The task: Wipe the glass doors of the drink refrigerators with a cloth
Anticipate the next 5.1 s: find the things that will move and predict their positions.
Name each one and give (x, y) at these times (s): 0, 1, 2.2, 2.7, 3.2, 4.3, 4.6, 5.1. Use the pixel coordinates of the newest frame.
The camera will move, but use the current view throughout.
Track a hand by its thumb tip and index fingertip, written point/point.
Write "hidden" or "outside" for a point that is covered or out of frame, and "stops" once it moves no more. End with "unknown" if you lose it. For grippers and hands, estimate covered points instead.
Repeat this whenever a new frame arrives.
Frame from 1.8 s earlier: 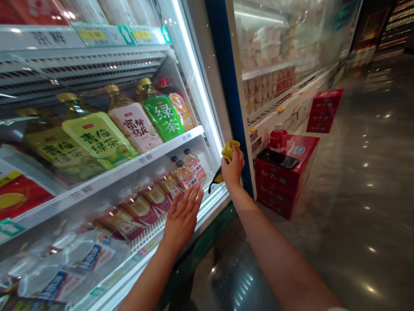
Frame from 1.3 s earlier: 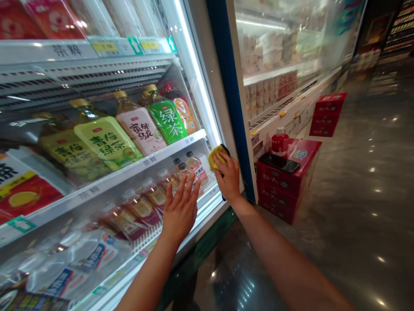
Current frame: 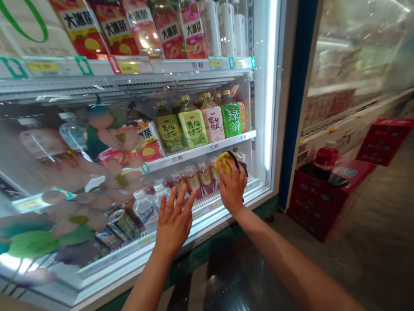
yellow cleaning cloth with black trim: (227, 165) (196, 192) (110, 222) (54, 248) (16, 279) outside outside outside
left hand: (191, 212)/(196, 193) (146, 241)/(145, 222) (70, 292)/(47, 281) outside outside outside outside outside
right hand: (225, 177)/(219, 165) (201, 200)/(185, 194) (106, 236)/(96, 226) (64, 266)/(31, 265) (12, 296)/outside outside outside outside

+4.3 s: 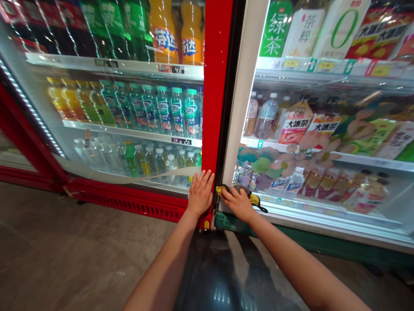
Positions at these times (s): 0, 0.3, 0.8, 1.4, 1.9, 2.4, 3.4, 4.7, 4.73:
yellow cleaning cloth with black trim: (238, 194) (239, 158) (244, 140) (264, 157) (291, 155) (312, 145) (312, 164) (386, 138) (387, 142)
left hand: (209, 190)/(215, 173) (210, 185)/(216, 168) (218, 176)/(221, 158) (231, 171)/(237, 153) (249, 174)/(258, 157) (312, 168)/(331, 144) (318, 186)/(323, 166) (374, 161)/(411, 148) (377, 165)/(411, 154)
right hand: (226, 196)/(220, 195) (231, 166)/(223, 161) (240, 156)/(231, 150) (264, 165)/(256, 156) (291, 167)/(284, 149) (359, 143)/(331, 132) outside/(408, 159) outside outside

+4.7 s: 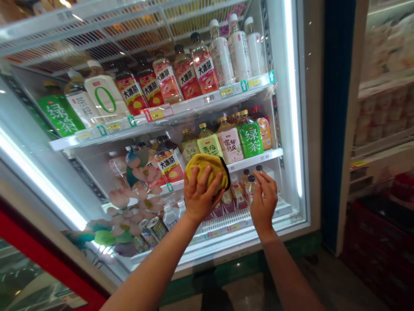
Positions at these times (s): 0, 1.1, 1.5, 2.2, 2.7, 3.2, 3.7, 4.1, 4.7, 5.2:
yellow cleaning cloth with black trim: (207, 174) (268, 170) (281, 163) (308, 138) (287, 106) (246, 108) (217, 123) (209, 140) (150, 160) (129, 179)
left hand: (217, 194)/(221, 180) (266, 186)/(277, 177) (283, 176)/(295, 168) (304, 157)/(315, 148) (293, 135)/(302, 120) (256, 135)/(264, 119) (228, 149)/(234, 132) (218, 165)/(222, 149) (172, 175)/(168, 159) (151, 190)/(144, 177)
right hand: (260, 183)/(252, 172) (298, 174)/(292, 164) (324, 165)/(310, 157) (362, 160)/(342, 151) (358, 157)/(335, 148) (332, 158)/(311, 149) (269, 166)/(265, 151) (248, 173)/(243, 157) (216, 188)/(212, 170) (191, 202)/(188, 185)

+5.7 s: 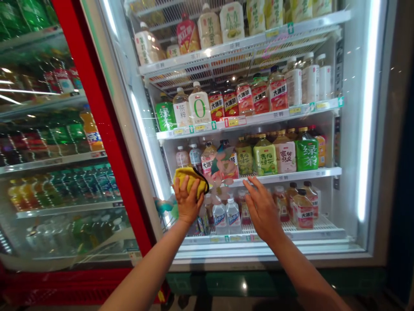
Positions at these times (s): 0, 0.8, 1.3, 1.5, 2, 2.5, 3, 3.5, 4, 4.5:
yellow cleaning cloth with black trim: (190, 181) (163, 186) (154, 198) (152, 207) (157, 214) (147, 171) (163, 177) (182, 176) (185, 177) (206, 172)
left hand: (202, 191)/(201, 179) (173, 200)/(172, 188) (159, 210)/(158, 199) (158, 214)/(159, 205) (160, 225)/(162, 217) (157, 187)/(151, 174) (167, 188)/(164, 175) (186, 182)/(186, 167) (189, 186)/(196, 174) (205, 179)/(218, 173)
right hand: (247, 196)/(241, 181) (208, 215)/(202, 199) (184, 221)/(179, 206) (174, 216)/(170, 203) (184, 227)/(177, 216) (180, 200)/(168, 190) (211, 182)/(201, 180) (234, 176)/(219, 172) (241, 174)/(226, 171) (260, 174)/(243, 168)

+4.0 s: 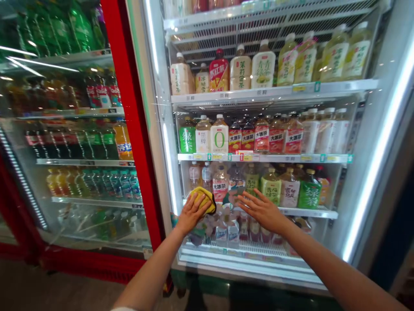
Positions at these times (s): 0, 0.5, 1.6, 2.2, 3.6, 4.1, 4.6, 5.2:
yellow cleaning cloth with black trim: (202, 200) (220, 201) (262, 173) (296, 169) (336, 181) (363, 181) (376, 186) (373, 182)
left hand: (204, 209)/(211, 201) (219, 207)/(231, 205) (261, 188)/(273, 182) (296, 187)/(310, 172) (282, 195)/(298, 186) (285, 194)/(303, 185) (304, 191)/(328, 185) (301, 182)/(326, 171)
right hand: (250, 210)/(238, 204) (267, 212)/(252, 204) (314, 213)/(298, 197) (335, 213)/(329, 192) (319, 186)/(324, 174) (344, 180)/(359, 170) (368, 185)/(385, 175) (365, 174)/(374, 162)

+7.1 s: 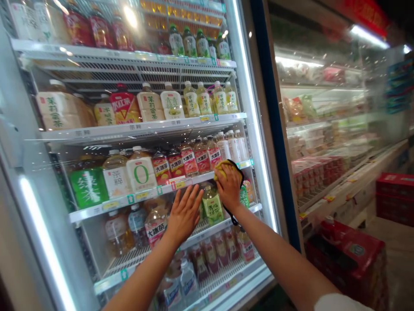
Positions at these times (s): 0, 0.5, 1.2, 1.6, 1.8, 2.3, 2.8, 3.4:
yellow cleaning cloth with black trim: (228, 174) (216, 170) (197, 201) (190, 181) (191, 209) (165, 220) (144, 221) (116, 227)
left hand: (201, 211)/(204, 191) (185, 218)/(187, 197) (166, 232)/(166, 210) (159, 237)/(158, 214) (155, 239)/(155, 216) (123, 238)/(113, 217) (103, 244)/(88, 223) (68, 268)/(45, 244)
right hand: (220, 182)/(216, 172) (209, 181)/(206, 169) (195, 209)/(182, 203) (181, 192)/(173, 180) (189, 218)/(173, 214) (164, 229)/(143, 229) (142, 232)/(117, 232) (105, 244)/(81, 250)

